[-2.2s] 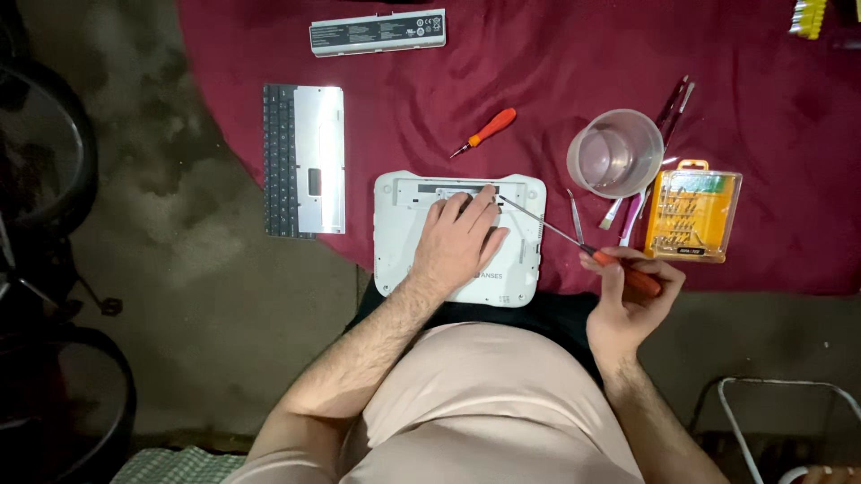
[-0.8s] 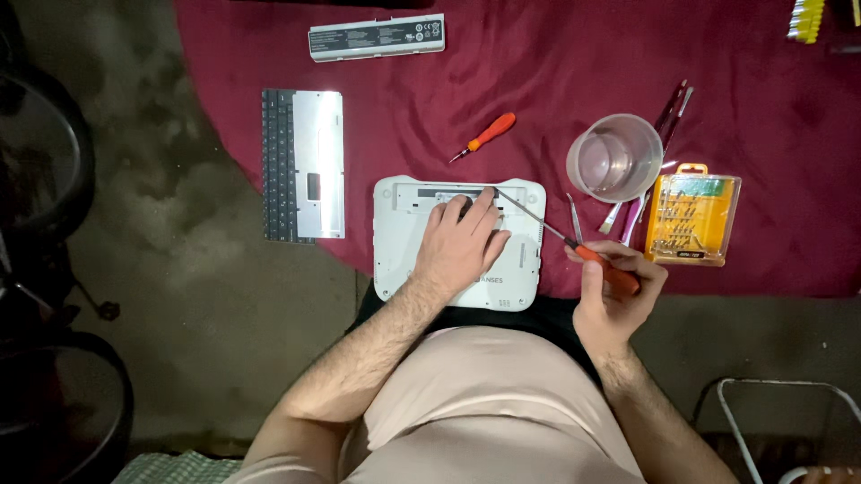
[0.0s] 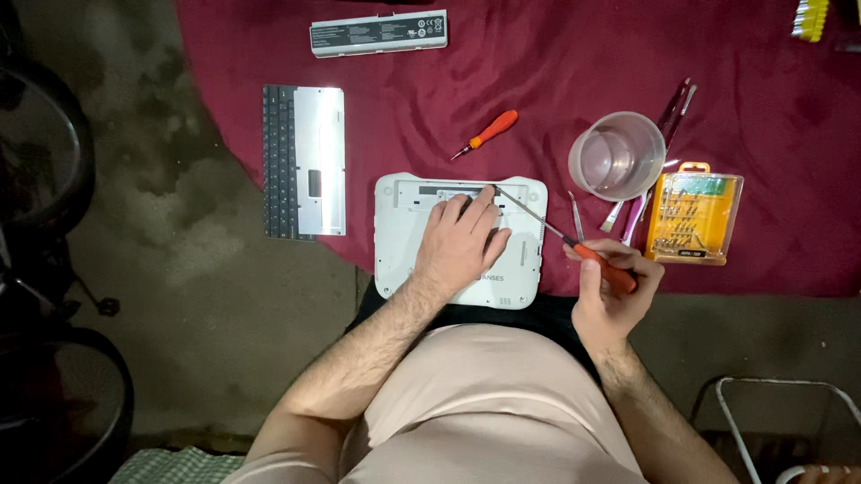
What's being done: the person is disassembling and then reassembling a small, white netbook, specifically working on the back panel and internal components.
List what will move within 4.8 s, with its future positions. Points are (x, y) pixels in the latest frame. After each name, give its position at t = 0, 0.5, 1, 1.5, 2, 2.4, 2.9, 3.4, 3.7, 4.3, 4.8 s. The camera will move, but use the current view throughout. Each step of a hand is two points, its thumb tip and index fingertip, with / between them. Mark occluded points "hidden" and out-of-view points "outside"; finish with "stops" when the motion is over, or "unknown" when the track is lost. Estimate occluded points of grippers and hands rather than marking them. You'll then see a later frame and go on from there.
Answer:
long screwdriver with red-orange handle: (568, 241) (569, 241) (570, 237) (567, 229) (568, 166) (521, 194) (510, 196) (516, 195) (515, 194) (511, 196) (502, 202)
right hand: (586, 256)/(614, 265) (582, 255)/(616, 265) (583, 250)/(616, 260) (574, 236)/(608, 236) (590, 177)/(588, 163) (536, 197)/(548, 204) (525, 209)/(538, 208) (529, 199)/(551, 207) (528, 208)/(549, 207) (528, 194)/(551, 214) (531, 198)/(546, 229)

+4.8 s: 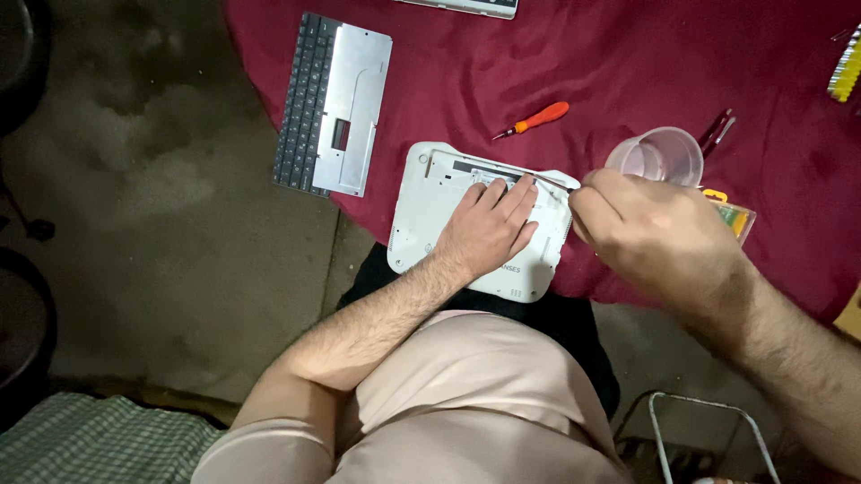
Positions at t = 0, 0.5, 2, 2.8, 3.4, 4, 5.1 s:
long screwdriver with red-orange handle: (566, 188) (575, 184) (578, 186) (552, 175) (553, 172) (535, 176) hidden
left hand: (536, 225)/(533, 189) (537, 226)/(535, 189) (535, 224)/(532, 188) (536, 225)/(533, 186) (548, 200)/(523, 151) (558, 195)/(544, 184) (548, 188)/(548, 184)
right hand: (599, 190)/(608, 223) (583, 188)/(611, 193) (587, 190)/(619, 176) (617, 180)/(603, 194) (610, 175)/(612, 188) (575, 172)/(584, 176) (571, 171)/(565, 162)

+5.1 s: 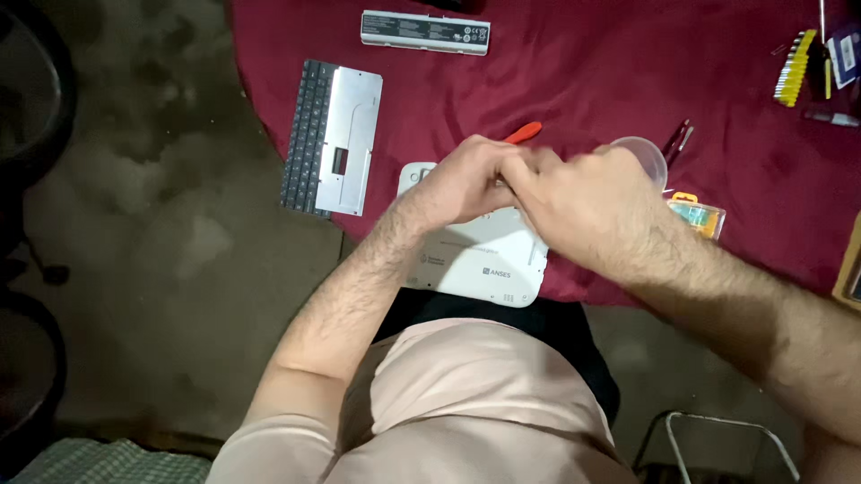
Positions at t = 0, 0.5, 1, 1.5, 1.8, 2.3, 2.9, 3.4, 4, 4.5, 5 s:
long screwdriver with red-orange handle: hidden hidden hidden (535, 180) (542, 188) (535, 192) (524, 191) (591, 195) (576, 160) stops
left hand: (524, 195)/(522, 191) (538, 201)/(532, 197) (532, 190)/(526, 192) (531, 197)/(541, 181) (533, 199)/(535, 192) (539, 196)/(529, 192) (543, 208)/(541, 203) (479, 246)/(482, 240) (495, 269)/(469, 279) (502, 271)/(497, 271) (499, 151)/(491, 141)
right hand: (540, 177)/(534, 169) (539, 184)/(538, 184) (530, 183)/(536, 171) (541, 197)/(533, 174) (537, 201)/(529, 184) (544, 197)/(526, 185) (546, 212)/(534, 202) (592, 251)/(603, 253) (570, 278)/(577, 282) (600, 245)/(605, 248) (537, 260)/(535, 252)

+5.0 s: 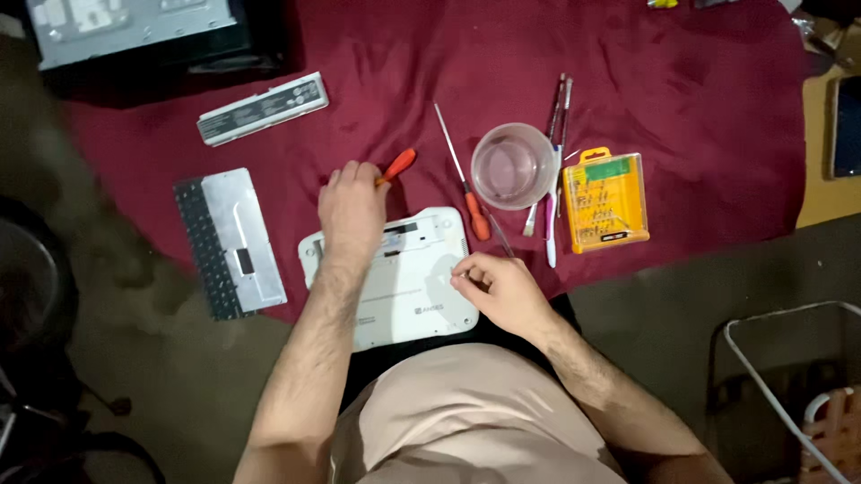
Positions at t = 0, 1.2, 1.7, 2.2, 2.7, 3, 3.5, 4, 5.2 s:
short orange precision screwdriver: (390, 172) (551, 177) (545, 174) (561, 180) (504, 240) (447, 241) (431, 238) stops
left hand: (388, 186)/(376, 180) (508, 226)/(507, 220) (509, 224)/(509, 220) (503, 234)/(504, 233) (431, 308)/(418, 319) (409, 280)/(396, 292) (408, 261)/(388, 284) (411, 263)/(390, 284) (417, 261)/(398, 273)
right hand: (461, 282)/(456, 274) (547, 181)/(556, 175) (541, 178)/(549, 172) (568, 178)/(579, 175) (524, 235)/(532, 232) (451, 243)/(462, 236) (435, 241)/(444, 239) (434, 238)/(442, 237) (438, 234)/(445, 229)

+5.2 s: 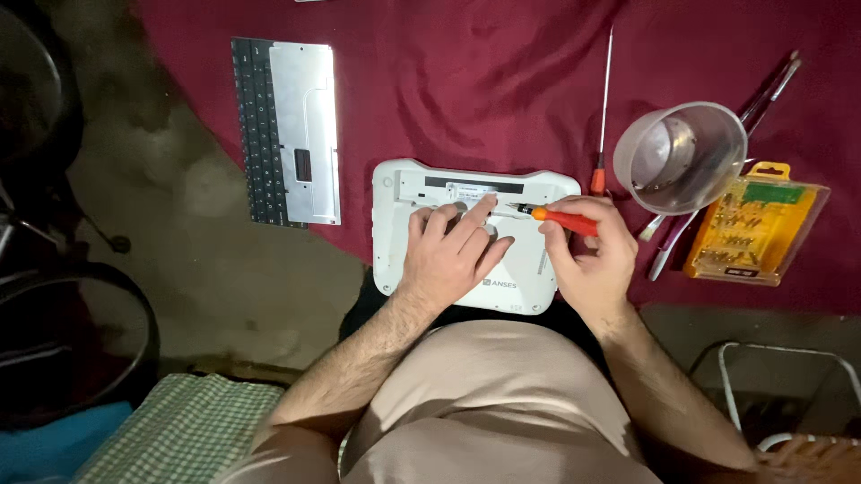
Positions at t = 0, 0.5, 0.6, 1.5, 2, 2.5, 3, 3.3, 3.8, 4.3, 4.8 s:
short orange precision screwdriver: (552, 216) (554, 219) (556, 217) (525, 207) (503, 203) (502, 205) (501, 207) (500, 208) (506, 210) (510, 207) (508, 216)
right hand: (549, 212)/(561, 210) (547, 215)/(567, 215) (550, 213)/(568, 211) (524, 206)/(518, 201) (516, 200)/(521, 207) (504, 201)/(502, 208) (517, 200)/(517, 200) (499, 215)/(517, 209) (498, 208)/(523, 207) (521, 220)/(502, 201) (494, 227)/(506, 205)

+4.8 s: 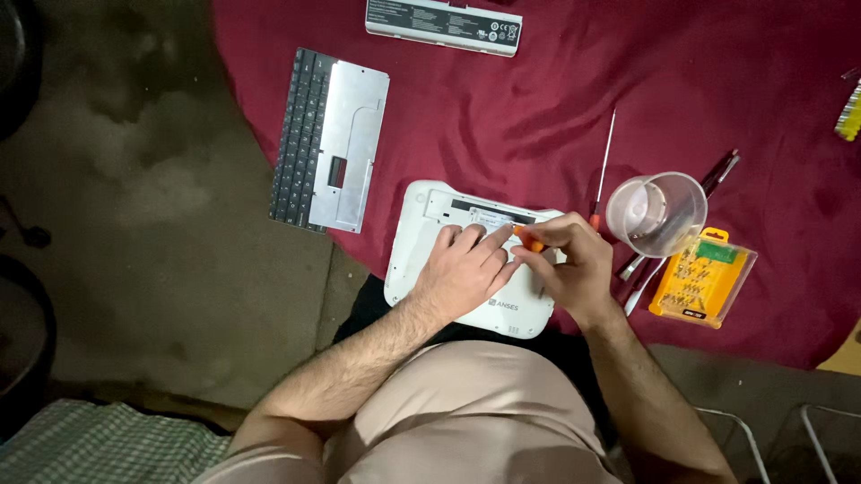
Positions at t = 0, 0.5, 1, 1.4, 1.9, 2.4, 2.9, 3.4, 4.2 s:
left hand: (520, 259)/(499, 256) (518, 258)/(497, 258) (531, 236)/(520, 202) (530, 234)/(517, 186) (532, 235)/(521, 188) stops
right hand: (515, 246)/(529, 228) (526, 241)/(533, 218) (524, 240)/(551, 203) (535, 237)/(555, 221) (536, 232)/(553, 217) (538, 233)/(555, 220) (539, 233)/(551, 220) (537, 229)/(549, 219) (532, 236)/(537, 224)

